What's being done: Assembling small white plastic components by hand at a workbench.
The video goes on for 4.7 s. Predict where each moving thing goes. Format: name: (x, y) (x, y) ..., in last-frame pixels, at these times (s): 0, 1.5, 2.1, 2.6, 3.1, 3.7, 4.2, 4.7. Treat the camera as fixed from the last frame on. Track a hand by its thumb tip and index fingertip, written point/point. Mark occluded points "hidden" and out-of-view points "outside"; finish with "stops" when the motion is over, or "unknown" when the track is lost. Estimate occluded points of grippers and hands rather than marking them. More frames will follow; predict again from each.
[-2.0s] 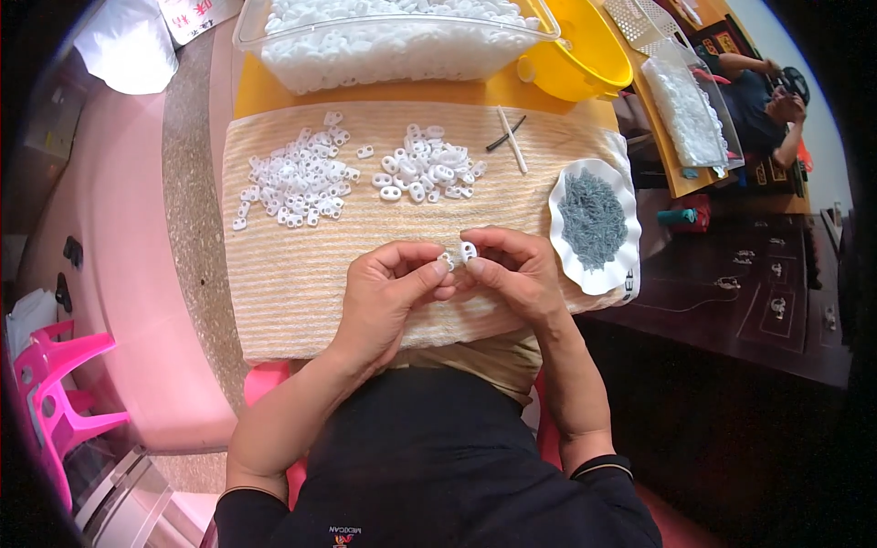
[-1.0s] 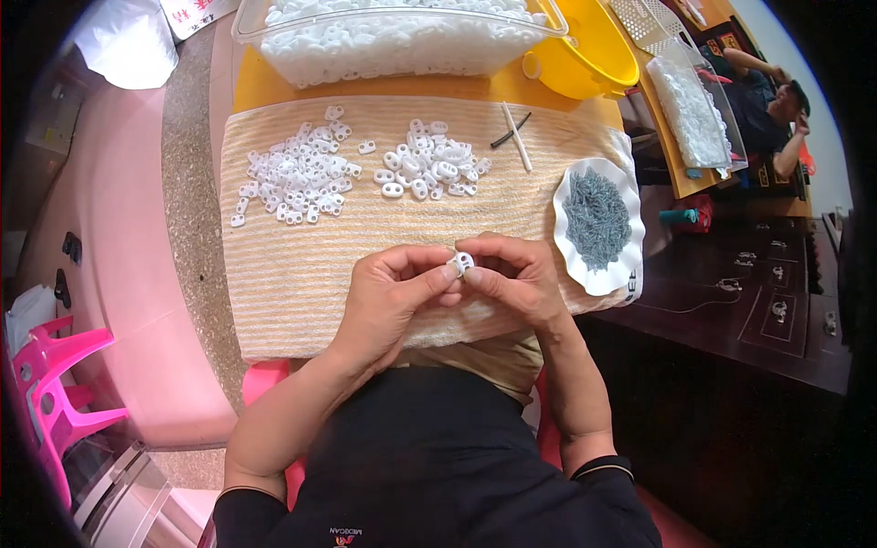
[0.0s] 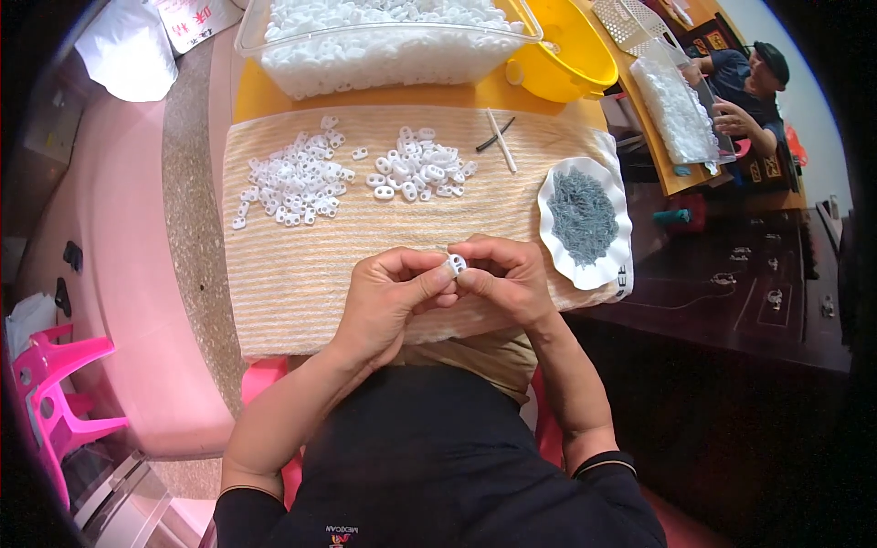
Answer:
white oval two-hole plastic shell: (456, 264) (460, 282) (466, 261) hidden hidden hidden hidden hidden
left hand: (444, 268)/(447, 260) (451, 282)/(444, 284) (450, 270)/(446, 273) (453, 269)/(453, 272) (447, 265)/(453, 266) (441, 260)/(445, 259) (440, 258)/(443, 256) (436, 253)/(440, 253)
right hand: (462, 276)/(450, 251) (463, 296)/(452, 266) (468, 269)/(463, 259) (586, 74)/(594, 61) outside (528, 504)/(532, 471) (517, 253)/(519, 266) (472, 205)/(472, 189)

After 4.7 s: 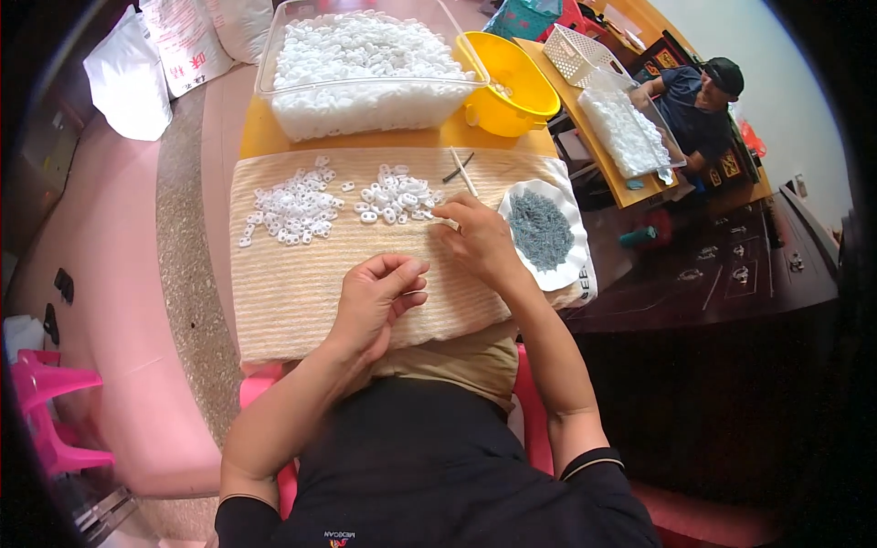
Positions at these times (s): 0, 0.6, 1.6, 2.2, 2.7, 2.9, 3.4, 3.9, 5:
white plastic cord-lock insert: hidden hidden (416, 256) (416, 255) hidden hidden hidden hidden (435, 279)
left hand: (413, 262)/(417, 263) (414, 263)/(417, 264) (414, 261)/(416, 263) (412, 261)/(410, 255) (415, 265)/(414, 260) (419, 268)/(418, 263) (421, 271)/(420, 266) (424, 275)/(422, 268) (428, 281)/(432, 272)
right hand: (441, 226)/(441, 213) (430, 217)/(432, 213) (428, 264)/(419, 255) (432, 268)/(422, 254) (522, 254)/(525, 241) (525, 256)/(530, 246) (521, 264)/(526, 255) (518, 270)/(522, 264) (446, 278)/(442, 275)

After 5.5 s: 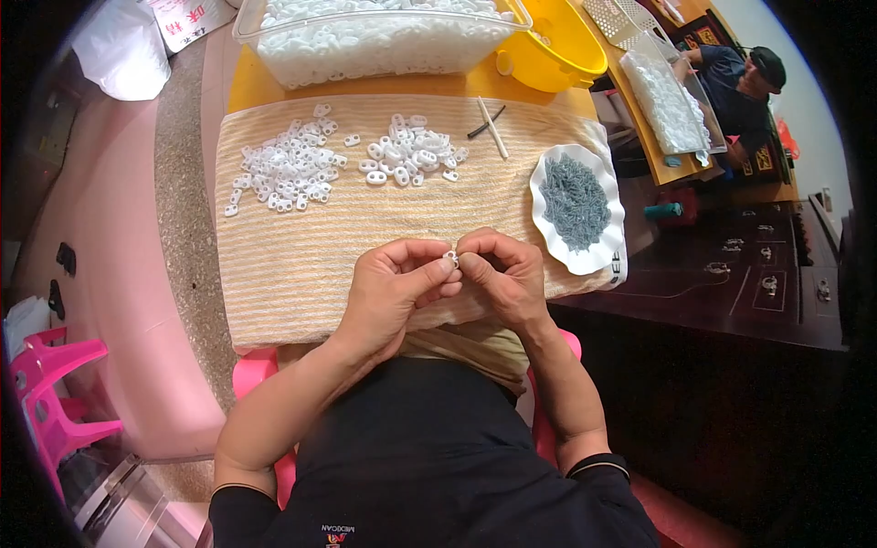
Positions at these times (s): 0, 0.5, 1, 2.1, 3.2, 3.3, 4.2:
white plastic cord-lock insert: (452, 258) (451, 260) (455, 261) (442, 245) (436, 237) stops
small grey metal spring: (456, 260) (456, 260) (461, 264) (450, 246) (445, 232) stops
white oval two-hole plastic shell: hidden hidden hidden hidden (462, 179) (460, 190) (446, 209)
right hand: (462, 258)/(458, 257) (461, 264)/(455, 263) (469, 262)/(462, 258) (473, 229)/(468, 224) (464, 187)/(460, 182) (462, 196)/(459, 192) (453, 224)/(452, 210)

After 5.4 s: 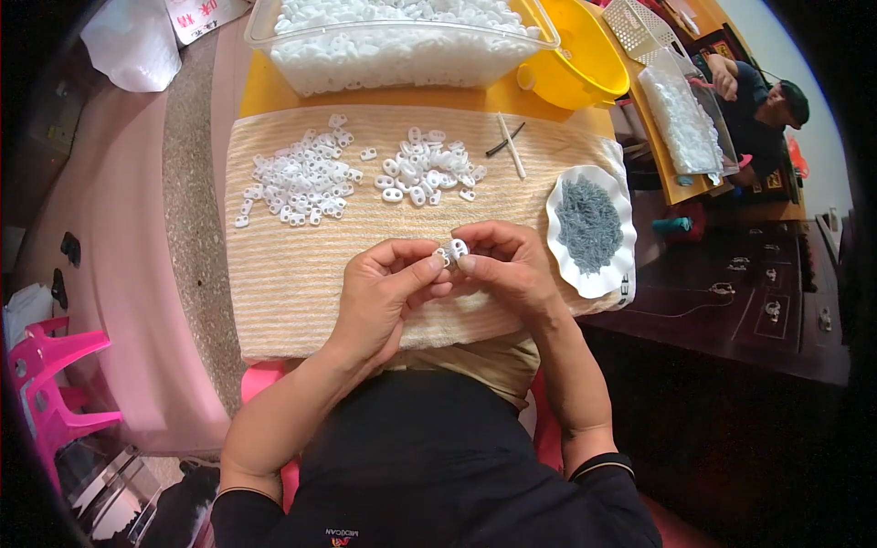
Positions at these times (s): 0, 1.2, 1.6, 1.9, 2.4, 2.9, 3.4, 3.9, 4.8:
white oval two-hole plastic shell: (459, 249) (455, 258) (457, 259) (458, 259) (474, 259) (481, 252) (479, 241) (476, 241) (471, 241)
left hand: (434, 260)/(437, 249) (439, 263)/(443, 253) (441, 264)/(445, 254) (443, 265)/(444, 256) (466, 271)/(464, 265) (471, 268)/(466, 266) (470, 264)/(461, 263) (464, 259)/(463, 262) (440, 254)/(444, 259)

